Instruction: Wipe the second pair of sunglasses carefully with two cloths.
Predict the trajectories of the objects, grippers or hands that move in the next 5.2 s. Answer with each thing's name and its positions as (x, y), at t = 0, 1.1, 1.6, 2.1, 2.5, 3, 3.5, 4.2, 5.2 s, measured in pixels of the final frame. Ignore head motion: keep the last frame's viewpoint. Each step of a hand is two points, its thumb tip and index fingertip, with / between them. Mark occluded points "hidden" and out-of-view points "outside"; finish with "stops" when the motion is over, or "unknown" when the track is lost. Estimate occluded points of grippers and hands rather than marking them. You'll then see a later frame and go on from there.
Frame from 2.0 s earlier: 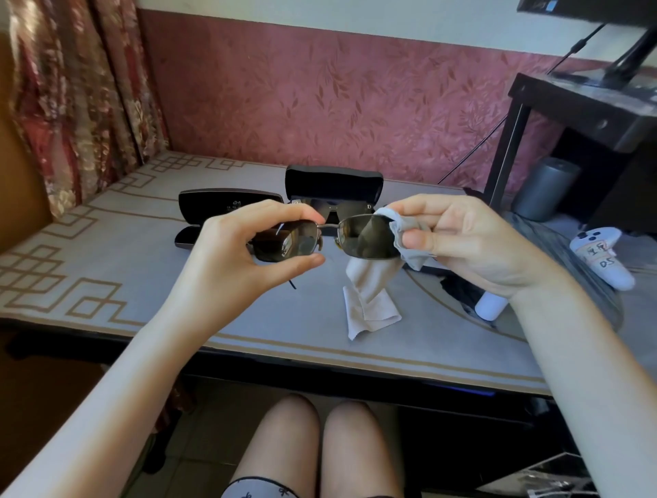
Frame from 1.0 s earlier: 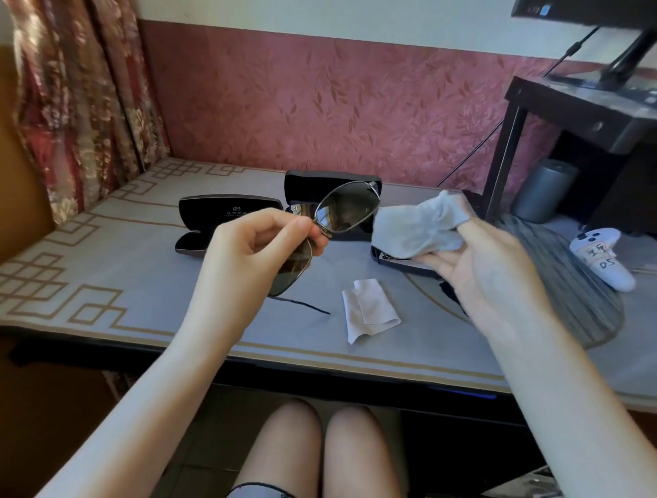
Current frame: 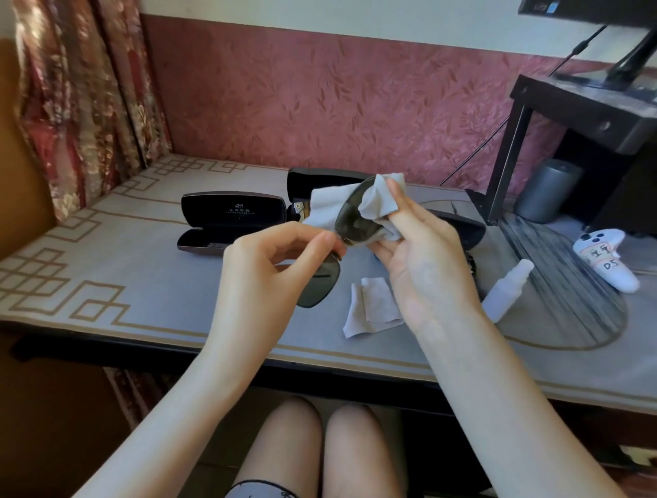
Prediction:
metal-framed dark sunglasses: (338, 243) (337, 240) (349, 246) (347, 248) (355, 246) (340, 252) (342, 250) (345, 254) (342, 241)
grey-blue cleaning cloth: (361, 206) (377, 246) (346, 277) (337, 287) (346, 285) (338, 291) (342, 289) (341, 293) (345, 298)
left hand: (327, 236)/(343, 248) (326, 235)/(344, 243) (334, 246)/(358, 247) (327, 260)/(321, 232) (333, 271)/(349, 256) (342, 262)/(349, 259) (336, 248)/(358, 251) (336, 261)/(351, 262) (333, 247)/(358, 247)
right hand: (379, 187)/(361, 197) (390, 233)/(367, 240) (338, 255)/(317, 269) (349, 264)/(336, 282) (355, 268)/(343, 280) (346, 259)/(324, 296) (336, 283)/(335, 285) (339, 285)/(338, 292) (338, 296)/(335, 291)

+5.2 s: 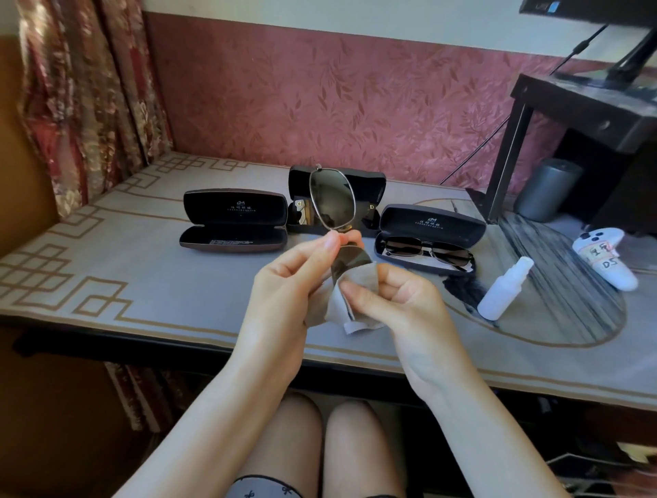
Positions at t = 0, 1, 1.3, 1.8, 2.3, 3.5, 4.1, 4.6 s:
metal-framed dark sunglasses: (344, 237) (334, 231) (343, 236) (331, 231) (333, 233) (313, 228) (303, 228) (308, 227)
grey-blue cleaning cloth: (347, 294) (357, 289) (346, 267) (358, 284) (360, 303) (429, 291) (445, 308) (445, 308)
white cleaning cloth: (362, 324) (362, 324) (362, 324) (362, 324) (362, 324) (362, 324) (362, 324) (358, 306)
left hand: (336, 243)/(359, 243) (322, 232)/(346, 232) (334, 241)/(351, 249) (321, 231)/(344, 233) (323, 231)/(345, 232) (299, 223)/(320, 230) (291, 223)/(310, 229) (295, 222)/(316, 227)
right hand: (340, 291)/(337, 287) (344, 303)/(341, 283) (348, 243)/(343, 277) (366, 255)/(347, 295) (343, 310)/(342, 299) (420, 294)/(423, 285) (360, 287)/(380, 289) (361, 293)/(369, 298)

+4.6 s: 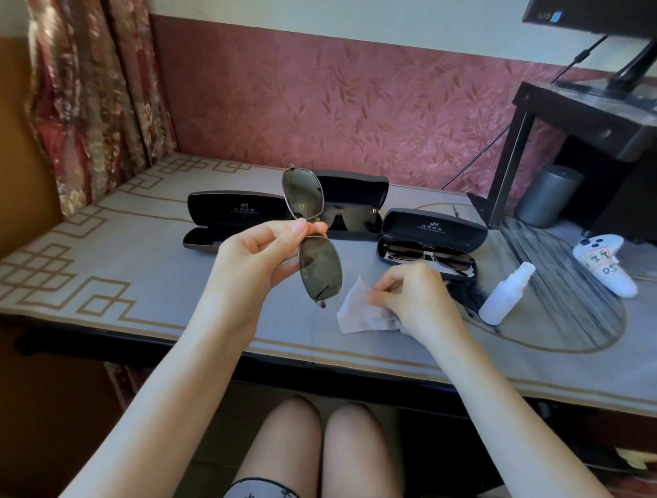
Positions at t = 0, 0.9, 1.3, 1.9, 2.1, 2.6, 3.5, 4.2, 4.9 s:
metal-framed dark sunglasses: (313, 230) (319, 230) (322, 230) (332, 239) (339, 241) (346, 244) (349, 239) (345, 229) (352, 235)
white cleaning cloth: (365, 309) (362, 293) hidden (336, 287) (342, 293) (342, 298) (351, 290) (360, 311) (362, 291)
left hand: (300, 225)/(321, 231) (308, 226)/(329, 231) (314, 226)/(331, 230) (327, 239)/(337, 242) (339, 245)/(344, 245) (339, 246)/(352, 257) (343, 237)/(357, 248) (334, 231)/(351, 233) (345, 236)/(360, 243)
right hand: (363, 296)/(372, 302) (382, 268)/(377, 270) (363, 254)/(353, 253) (335, 265)/(356, 248) (332, 267)/(325, 291) (340, 266)/(333, 267) (352, 244)/(338, 275) (349, 295)/(338, 278) (355, 253)/(341, 261)

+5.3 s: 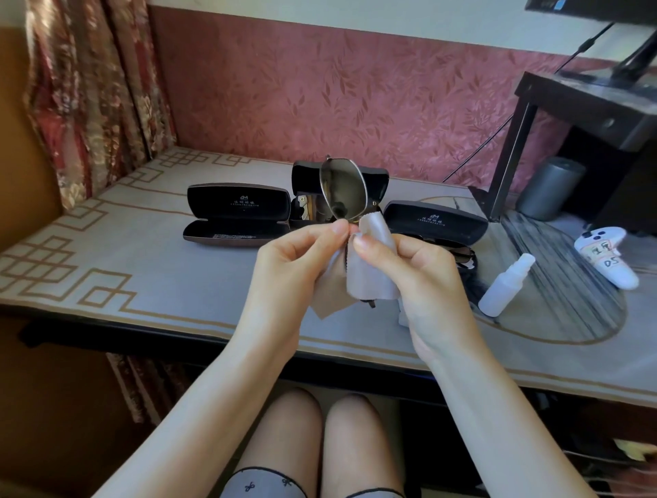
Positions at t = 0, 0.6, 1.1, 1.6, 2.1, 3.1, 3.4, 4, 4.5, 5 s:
metal-framed dark sunglasses: (354, 227) (340, 219) (351, 232) (339, 217) (363, 232) (358, 234) (357, 237) (362, 240) (361, 239) (345, 230)
white cleaning cloth: (359, 266) (366, 270) (359, 267) (358, 283) (363, 270) (356, 276) (358, 277) (364, 279) (369, 275) (366, 296)
left hand: (346, 226)/(364, 233) (332, 227)/(348, 221) (346, 233)/(359, 236) (328, 220)/(346, 218) (352, 236)/(367, 239) (346, 235)/(363, 240) (340, 240)/(362, 243) (357, 243)/(372, 246) (353, 242)/(365, 244) (335, 229)/(353, 232)
right hand: (357, 241)/(348, 255) (366, 236)/(361, 273) (361, 241)/(341, 252) (352, 271)/(341, 273) (359, 252)/(341, 255) (347, 252)/(337, 259) (349, 264)/(337, 261) (357, 262)/(349, 262) (366, 241)/(358, 280) (370, 267)/(373, 311)

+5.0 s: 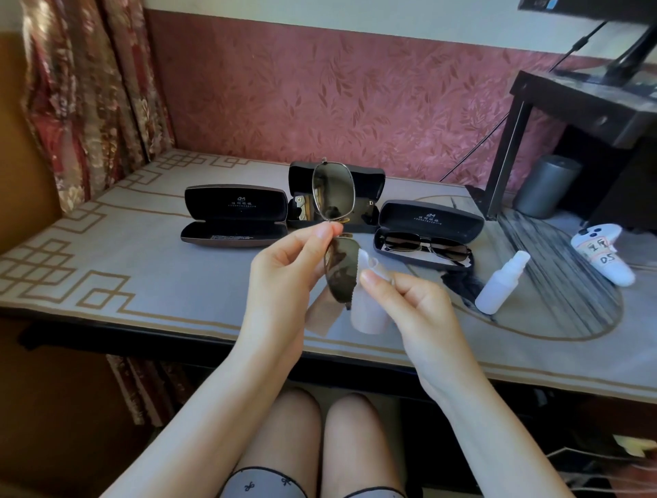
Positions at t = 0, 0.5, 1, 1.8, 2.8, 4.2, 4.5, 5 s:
metal-framed dark sunglasses: (340, 229) (352, 237) (340, 232) (351, 237) (350, 235) (346, 245) (350, 252) (360, 267)
white cleaning cloth: (361, 295) (357, 280) (352, 305) (374, 284) (368, 286) (399, 235) (383, 216) (366, 234)
left hand: (330, 229)/(347, 231) (345, 238)/(364, 242) (330, 228)/(347, 231) (342, 234)/(359, 239) (340, 233)/(360, 239) (337, 241)/(353, 248) (346, 248)/(357, 257) (350, 264)/(362, 272)
right hand: (365, 266)/(369, 309) (352, 266)/(336, 260) (345, 306)/(337, 301) (375, 253)/(404, 301) (358, 259)/(363, 295) (424, 217)/(384, 233) (405, 189)/(356, 202) (359, 241)/(346, 229)

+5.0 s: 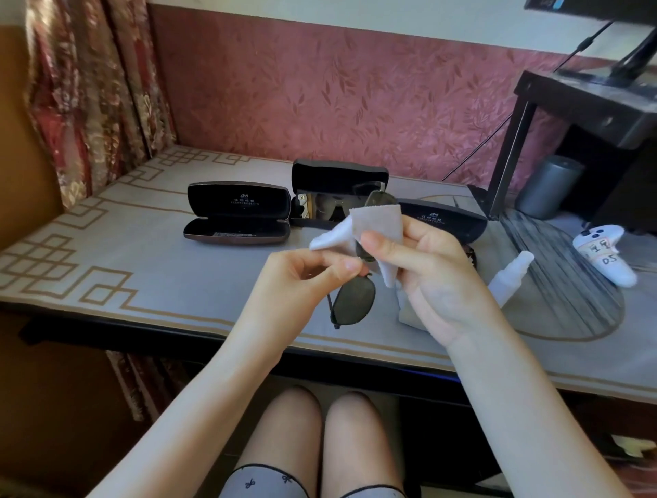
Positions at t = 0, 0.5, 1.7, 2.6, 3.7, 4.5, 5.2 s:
metal-framed dark sunglasses: (365, 265) (381, 260) (380, 263) (369, 260) (373, 247) (370, 259) (362, 260)
white cleaning cloth: (372, 232) (387, 229) (383, 230) (370, 234) (386, 220) (371, 213) (371, 229)
left hand: (355, 262)/(367, 270) (373, 263)/(383, 253) (357, 260)/(370, 268) (385, 266)/(367, 269) (354, 249)/(362, 245) (359, 260)/(372, 265) (349, 258)/(365, 261)
right hand: (365, 239)/(352, 227) (374, 228)/(365, 227) (378, 228)/(360, 243) (360, 239)/(349, 237) (380, 211)/(380, 253) (386, 187)/(378, 197) (357, 227)/(356, 245)

